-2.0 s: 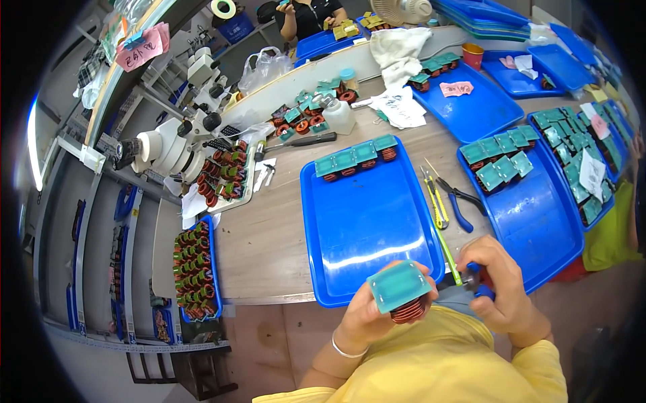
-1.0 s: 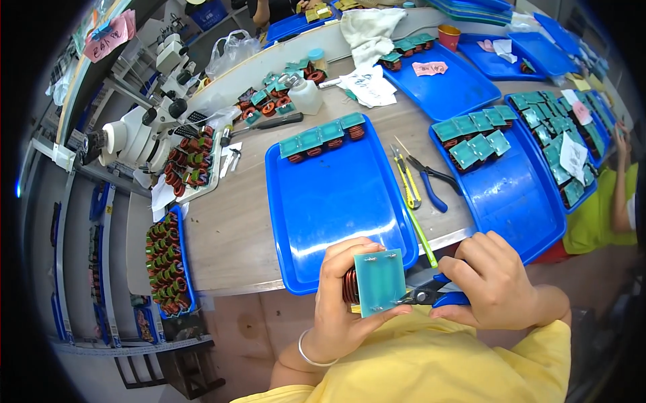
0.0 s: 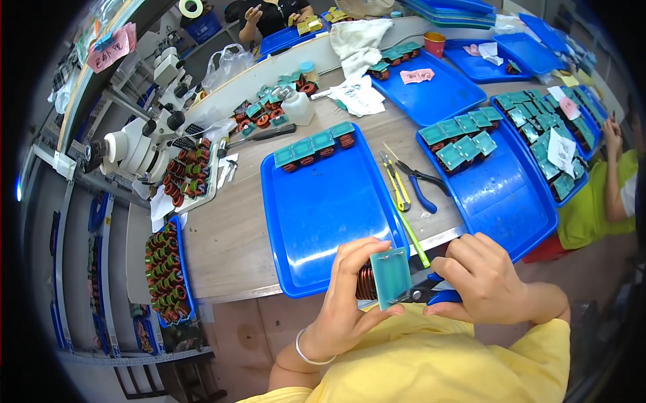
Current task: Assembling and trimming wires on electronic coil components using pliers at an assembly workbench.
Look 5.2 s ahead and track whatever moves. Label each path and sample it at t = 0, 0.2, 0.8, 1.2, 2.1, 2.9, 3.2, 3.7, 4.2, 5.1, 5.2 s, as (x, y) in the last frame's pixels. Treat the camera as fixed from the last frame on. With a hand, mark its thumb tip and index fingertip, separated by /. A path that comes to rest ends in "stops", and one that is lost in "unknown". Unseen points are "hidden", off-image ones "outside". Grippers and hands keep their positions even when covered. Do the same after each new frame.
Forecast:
copper coil on green board: (386, 278) (386, 281) (385, 288) (382, 297) (389, 295) (388, 282) (354, 261) (399, 259) (524, 138) (501, 141) (501, 141)
blue-handled wire cutters: (430, 292) (429, 295) (439, 266) (434, 268) (427, 272) (421, 263) (440, 282) (417, 247) hidden hidden hidden
copper coil with yellow-green core: hidden hidden hidden hidden hidden hidden hidden hidden (265, 104) (202, 139) (197, 182)
left hand: (416, 318)/(381, 245) (416, 320)/(381, 248) (409, 325)/(382, 255) (405, 342)/(375, 260) (409, 325)/(391, 260) (415, 322)/(392, 250) (318, 239)/(377, 225) (383, 261)/(382, 215) (279, 109)/(267, 93) (187, 134)/(202, 131) (184, 172)/(193, 170)
right hand: (421, 317)/(441, 268) (422, 320)/(439, 271) (426, 297)/(446, 251) (426, 292)/(446, 248) (417, 297)/(439, 250) (414, 287)/(434, 252) (433, 298)/(440, 270) (402, 285)/(417, 234) (520, 150)/(534, 140) (532, 195)/(512, 185) (509, 208)/(487, 206)

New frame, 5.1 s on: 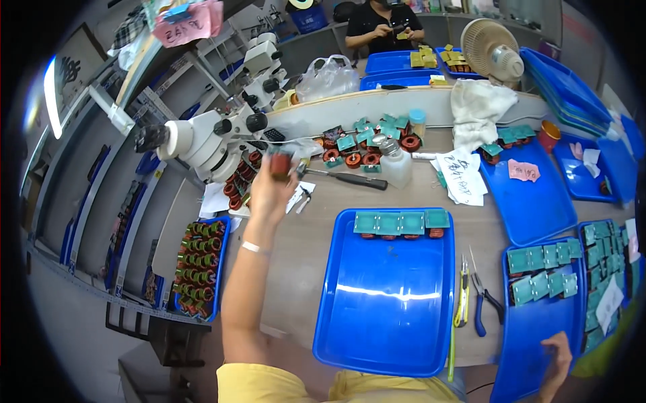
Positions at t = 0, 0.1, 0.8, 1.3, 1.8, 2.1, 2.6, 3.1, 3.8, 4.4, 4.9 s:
copper coil on green board: (365, 224) (365, 224) (365, 224) (365, 224) (365, 224) (365, 224) (365, 224) (365, 224) (365, 224) (341, 249) (405, 397)
blue-handled wire cutters: hidden hidden (495, 397) (490, 395) (483, 394) (477, 397) (473, 396) (466, 395) (463, 388) (464, 385) (471, 396)
copper coil with yellow-green core: (280, 165) (260, 211) (234, 191) (236, 212) (240, 211) (239, 216) (239, 204) (237, 205) (240, 212) stops
left hand: (264, 154)/(283, 154) (250, 194)/(260, 193) (238, 184)/(231, 183) (244, 210)/(235, 205) (248, 211)/(234, 203) (244, 209)/(237, 210) (241, 199)/(231, 202) (248, 206)/(238, 206) (256, 205)/(240, 197) (356, 259)/(336, 229) outside/(406, 360)
right hand: (565, 354)/(557, 333) (540, 368)/(527, 351) (500, 386)/(504, 372) (500, 379)/(496, 369) (491, 380)/(488, 374) (484, 383)/(482, 375) (480, 383)/(477, 375) (471, 384)/(470, 374) (459, 386)/(467, 373) (452, 392)/(452, 378) outside/(455, 367)

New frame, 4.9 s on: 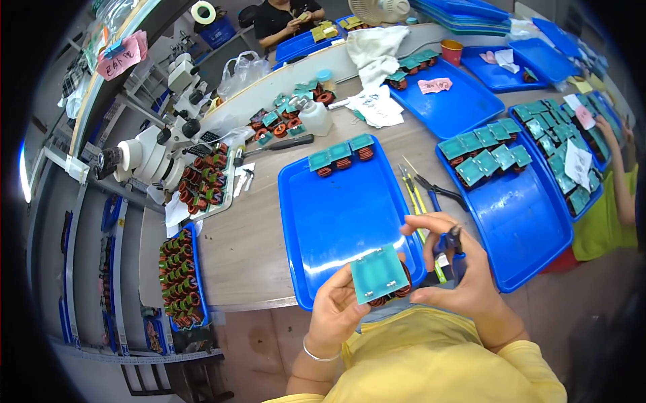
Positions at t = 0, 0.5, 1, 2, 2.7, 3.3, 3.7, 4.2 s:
copper coil on green board: (381, 276) (394, 296) (402, 291) (397, 302) (395, 315) (390, 305) (382, 283) (378, 278)
blue-handled wire cutters: (452, 252) (454, 259) (452, 253) (468, 291) (458, 290) (460, 269) (452, 257) (443, 257)
left hand: (367, 306)/(375, 255) (362, 305)/(385, 271) (371, 293)/(404, 277) (408, 329)/(386, 278) (404, 358)/(382, 289) (401, 343)/(380, 283) (382, 317)/(382, 267) (400, 317)/(369, 258)
right hand: (407, 292)/(413, 224) (415, 301)/(417, 238) (412, 300)/(415, 244) (411, 329)/(426, 273) (419, 299)/(421, 291) (420, 283)/(416, 274) (413, 283)/(407, 257) (403, 274)/(394, 246)

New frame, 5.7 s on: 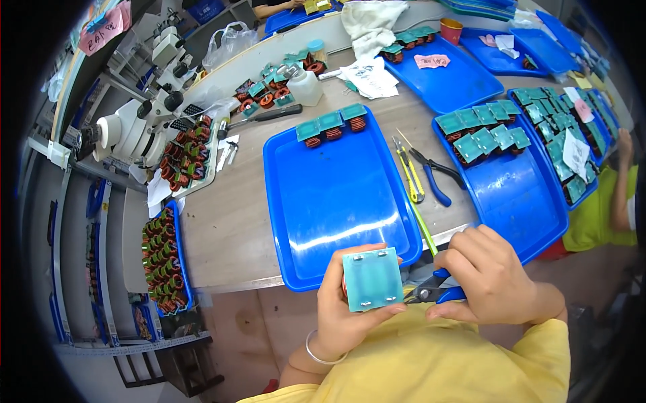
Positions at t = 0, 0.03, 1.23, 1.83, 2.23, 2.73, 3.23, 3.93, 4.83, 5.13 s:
copper coil on green board: (372, 279) (373, 280) (348, 257) (355, 263) (371, 277) (374, 277) (371, 268) (373, 266) stops
blue-handled wire cutters: (435, 290) (435, 290) (436, 182) (445, 170) (457, 298) (459, 304) (453, 293) (454, 291) (434, 296) (435, 299)
yellow utility knife: (410, 173) (410, 173) (410, 173) (433, 178) (429, 304) (436, 309) (432, 299) (431, 299) (414, 301) (415, 301)
left hand: (409, 309)/(376, 247) (409, 309)/(376, 248) (358, 258)/(350, 238) (374, 275)/(361, 251) (401, 302)/(378, 266) (405, 301)/(383, 267) (403, 291)/(377, 260) (404, 292)/(380, 256) (402, 286)/(368, 254) (401, 285)/(369, 253)
right hand: (422, 319)/(447, 268) (422, 322)/(450, 268) (433, 189)/(436, 176) (435, 177)/(435, 146) (441, 326)/(404, 291) (441, 323)/(407, 289) (428, 313)/(401, 277) (428, 311)/(405, 275) stops

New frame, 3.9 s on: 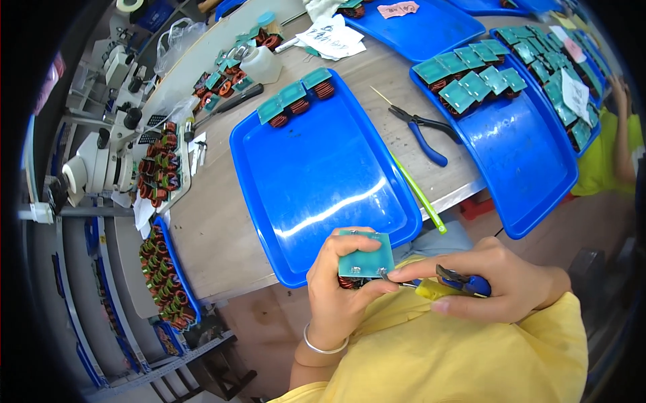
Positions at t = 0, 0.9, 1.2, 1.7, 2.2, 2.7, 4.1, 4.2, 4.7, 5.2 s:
copper coil on green board: (363, 258) (360, 253) (360, 254) (363, 253) (362, 249) (357, 243) (362, 251) (360, 251) (367, 255) (386, 285)
blue-handled wire cutters: (464, 283) (441, 286) (442, 290) (448, 282) (441, 285) (435, 277) (449, 280) (450, 280) (456, 278) (485, 249)
yellow utility knife: (437, 290) (432, 289) (433, 290) (439, 290) (431, 285) (429, 276) (435, 281) (433, 267) (439, 282) (461, 261)
left hand: (405, 282)/(370, 244) (401, 279)/(356, 243) (400, 276)/(357, 241) (404, 282)/(363, 242) (402, 273)/(362, 240) (399, 267)/(358, 238) (404, 272)/(363, 241) (404, 271)/(362, 242) (408, 280)/(371, 243) (407, 316)/(396, 265)
right hand: (435, 309)/(401, 271) (434, 302)/(400, 266) (432, 302)/(403, 267) (438, 306)/(407, 272) (433, 300)/(403, 265) (426, 287)/(399, 249) (437, 298)/(403, 267) (433, 288)/(406, 257) (436, 299)/(406, 269) (467, 273)/(438, 253)

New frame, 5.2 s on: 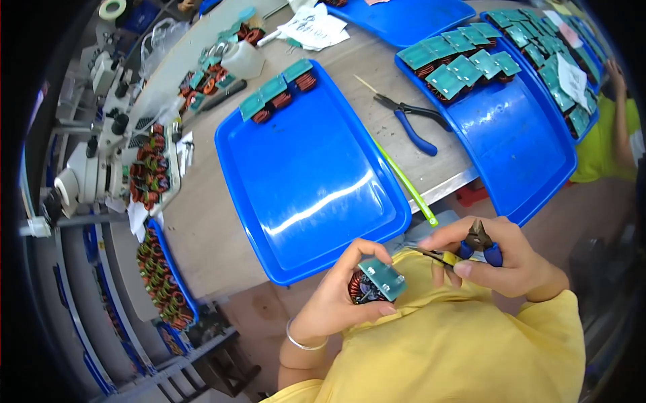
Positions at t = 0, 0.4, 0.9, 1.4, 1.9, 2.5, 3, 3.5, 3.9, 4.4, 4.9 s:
copper coil on green board: (376, 281) (385, 280) (369, 259) (357, 241) (354, 264) (356, 256) (354, 254) (330, 205) (337, 237) (343, 249) (322, 220)
blue-handled wire cutters: (479, 245) (479, 258) (491, 264) (461, 276) (427, 300) (423, 282) (419, 279) (394, 300) (403, 271) (403, 284) (416, 265)
yellow utility knife: (451, 259) (458, 267) (467, 264) (442, 266) hidden hidden hidden (446, 231) (437, 231) (444, 235) (452, 227)
left hand: (398, 314)/(387, 260) (414, 311)/(394, 254) (352, 268)/(372, 227) (313, 230)/(356, 191) (336, 263)/(356, 215) (338, 252)/(360, 214) (337, 250)/(361, 212) (310, 190)/(328, 175) (317, 233)/(344, 198) (328, 249)/(353, 206) (295, 210)/(320, 185)
right hand: (460, 270)/(430, 249) (452, 282)/(432, 261) (443, 270)/(445, 261) (420, 264)/(417, 262) (416, 288)/(402, 278) (413, 280)/(402, 267) (411, 275)/(399, 264) (410, 285)/(388, 283) (396, 266)/(383, 260) (404, 278)/(388, 267) (415, 272)/(397, 262)

